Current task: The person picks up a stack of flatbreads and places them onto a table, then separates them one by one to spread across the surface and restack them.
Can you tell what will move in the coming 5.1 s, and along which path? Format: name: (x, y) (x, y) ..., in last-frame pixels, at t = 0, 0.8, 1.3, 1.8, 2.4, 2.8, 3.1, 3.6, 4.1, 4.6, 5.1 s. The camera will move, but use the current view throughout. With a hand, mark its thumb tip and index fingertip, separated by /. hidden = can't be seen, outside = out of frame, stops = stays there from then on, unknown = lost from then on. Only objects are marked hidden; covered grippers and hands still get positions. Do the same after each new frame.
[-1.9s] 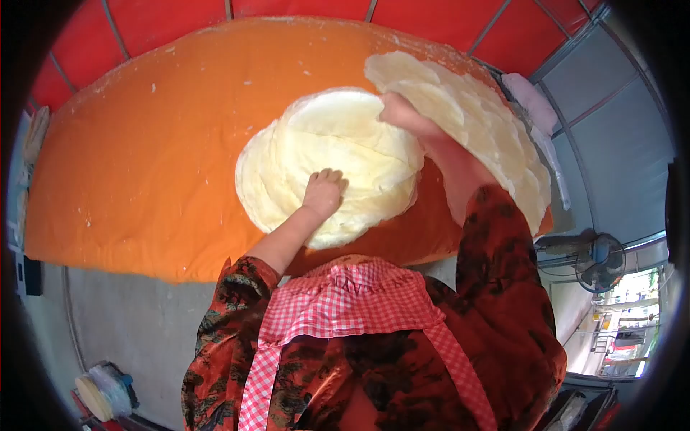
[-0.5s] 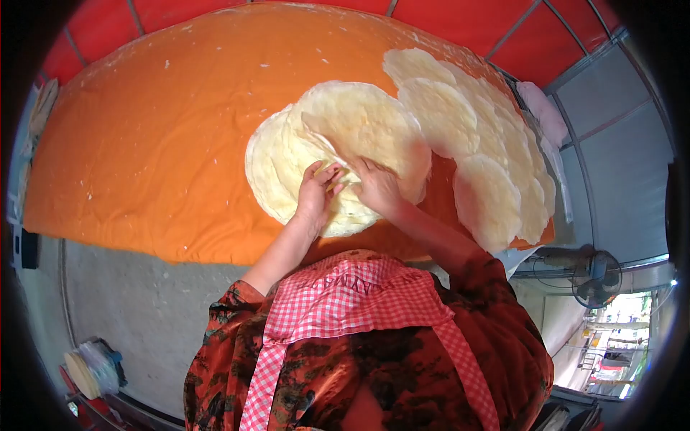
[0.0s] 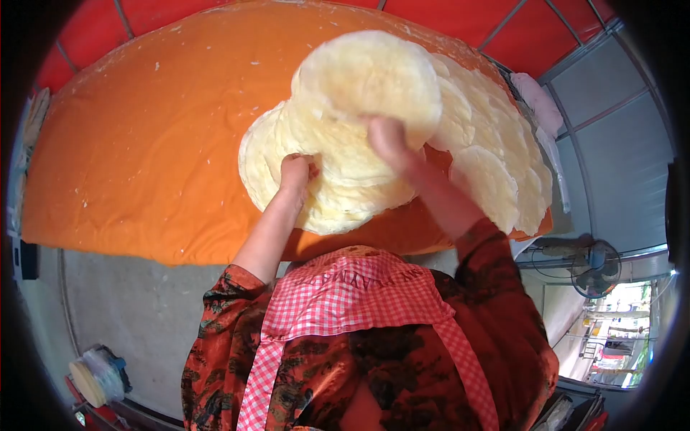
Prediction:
stack of round pale flatbreads: (369, 84) (354, 116) (365, 50) (352, 115) (337, 76) (362, 147) (373, 142) (366, 152) (358, 151) (363, 166) (362, 168)
left hand: (309, 157)/(311, 155) (325, 159)/(324, 152) (324, 159)/(322, 158) (324, 159)/(324, 157) (299, 143)/(326, 150) (321, 165)/(327, 162) (333, 164)/(332, 159) (325, 176)/(324, 171) (312, 176)/(313, 172) (321, 186)/(307, 176) (311, 185)/(308, 177)
right hand: (377, 126)/(362, 119) (346, 165)/(346, 143) (398, 69)/(389, 63) (348, 158)/(343, 153) (384, 95)/(376, 93) (366, 210)/(363, 191) (414, 204)/(411, 202) (426, 159)/(416, 166) (416, 160)/(410, 157) (413, 150)/(406, 144) (415, 176)/(428, 157)

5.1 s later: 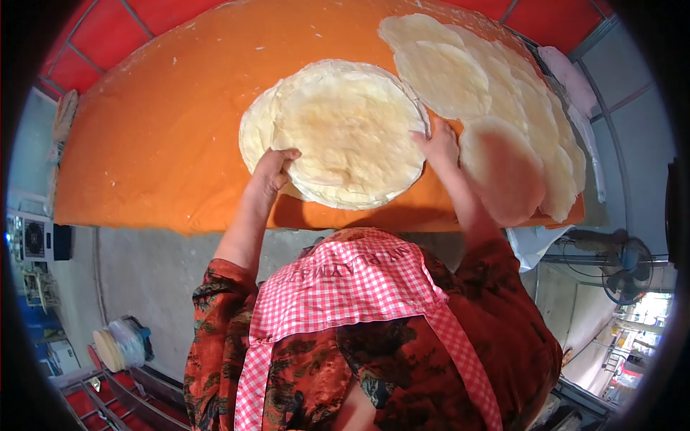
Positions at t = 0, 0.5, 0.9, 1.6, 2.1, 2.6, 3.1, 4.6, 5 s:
stack of round pale flatbreads: (348, 135) (351, 123) (322, 92) (189, 114) (207, 136) (192, 139) (194, 140) (200, 137) (204, 135)
left hand: (296, 153)/(297, 146) (299, 137)/(303, 133) (261, 114)/(278, 115) (145, 164)/(148, 158) (164, 167)/(163, 163) (160, 177)/(157, 176) (162, 177)/(161, 176) (152, 174)/(155, 174) (164, 175)/(161, 176)
right hand: (406, 142)/(423, 122) (383, 176)/(374, 146) (364, 77)/(346, 73) (188, 69)/(192, 69) (234, 92)/(235, 93) (218, 82)/(225, 78) (216, 106)/(225, 104) (227, 109)/(236, 96) (231, 105)/(242, 103)

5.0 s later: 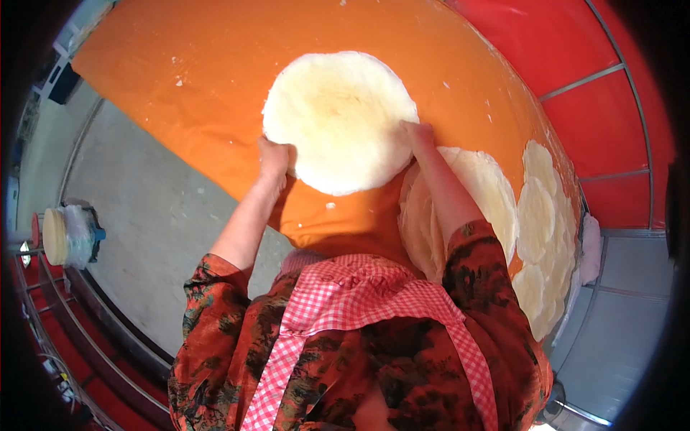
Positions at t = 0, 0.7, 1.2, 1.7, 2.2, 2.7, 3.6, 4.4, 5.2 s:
stack of round pale flatbreads: (466, 207) (466, 207) (466, 207) (466, 207) (466, 207) (466, 207) (474, 216) stops
left hand: (288, 145)/(276, 139) (287, 146)/(273, 136) (319, 161)/(311, 138) (360, 192)/(365, 176) (353, 184)/(359, 173) (395, 218)/(408, 202) (464, 261)/(466, 246) (442, 228)/(440, 210) (461, 237)/(462, 241)
right hand: (400, 125)/(407, 130) (329, 183)/(334, 152) (450, 248)/(453, 240) (451, 303)/(454, 297) (439, 304)/(443, 297) (458, 288)/(466, 279) (468, 252)/(471, 239) (471, 251)/(470, 249) (474, 247)/(472, 243)

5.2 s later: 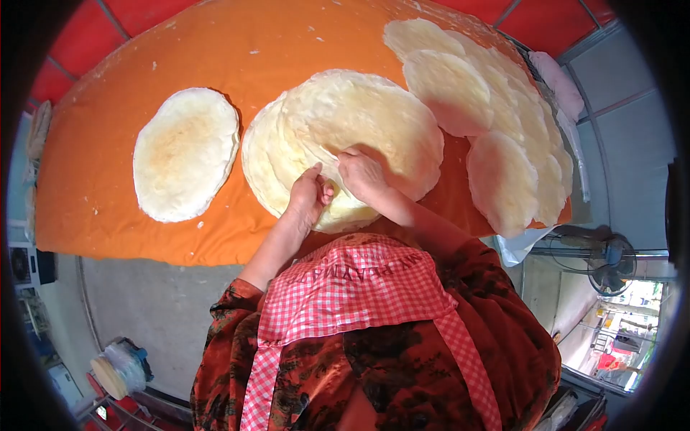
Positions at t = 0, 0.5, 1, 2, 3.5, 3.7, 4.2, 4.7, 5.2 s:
stack of round pale flatbreads: (369, 136) (364, 133) (365, 129) (420, 85) (377, 77) (357, 116) (358, 123) (356, 131) (390, 49)
left hand: (320, 168)/(325, 171) (325, 172)/(320, 172) (323, 175)/(319, 172) (326, 170)/(318, 176) (294, 148)/(283, 137) (296, 150)/(287, 144) (303, 151)/(304, 151) (302, 160)/(303, 158) (299, 160)/(287, 148)
right hand: (339, 167)/(341, 164) (332, 165)/(336, 161) (347, 139)/(343, 138) (448, 50)/(439, 43) (363, 112)/(356, 109) (347, 153)/(341, 152) (347, 160)/(344, 158) (330, 182)/(334, 170) (395, 63)/(381, 56)

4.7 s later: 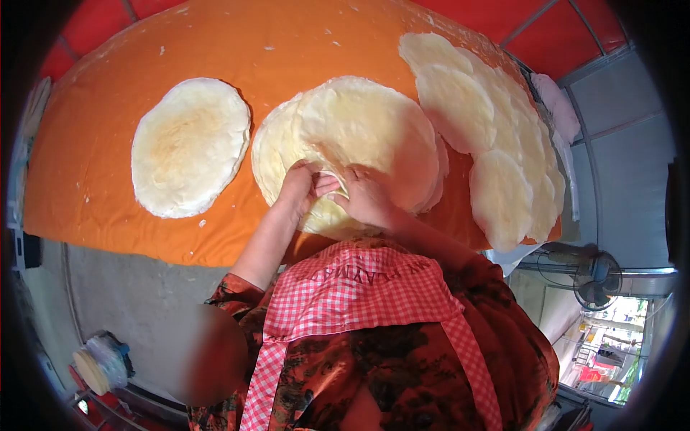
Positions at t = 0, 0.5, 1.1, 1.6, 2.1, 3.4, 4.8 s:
stack of round pale flatbreads: (367, 140) (414, 65) (384, 85) (395, 143) (391, 147) (365, 121) (365, 128)
left hand: (319, 165)/(319, 163) (314, 164)/(302, 151) (342, 199)/(341, 197) (353, 199)/(357, 200) (363, 186)/(361, 186) (310, 164)/(295, 149) (318, 153)/(322, 150)
right hand: (345, 190)/(349, 178) (431, 83)/(417, 73) (415, 113)/(407, 110) (390, 183)/(387, 182) (380, 192)/(379, 183) (361, 163)/(354, 160) (351, 172)/(350, 162)

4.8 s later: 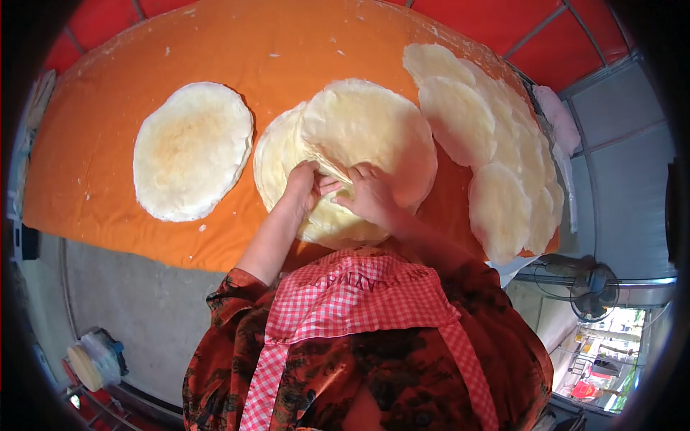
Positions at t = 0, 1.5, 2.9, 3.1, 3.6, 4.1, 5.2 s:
stack of round pale flatbreads: (367, 140) (367, 135) (391, 103) (433, 68) (360, 136) (366, 131) (380, 161)
left hand: (319, 163)/(324, 160) (306, 158)/(323, 165) (319, 169)/(317, 172) (319, 168)/(319, 170) (319, 176)/(320, 173) (328, 164)/(332, 162) (322, 176)/(339, 171)
right hand: (351, 183)/(350, 173) (352, 160)/(350, 155) (410, 87)/(404, 76) (433, 55)/(425, 49) (343, 169)/(342, 167) (365, 146)/(363, 135) (435, 155)/(426, 150)

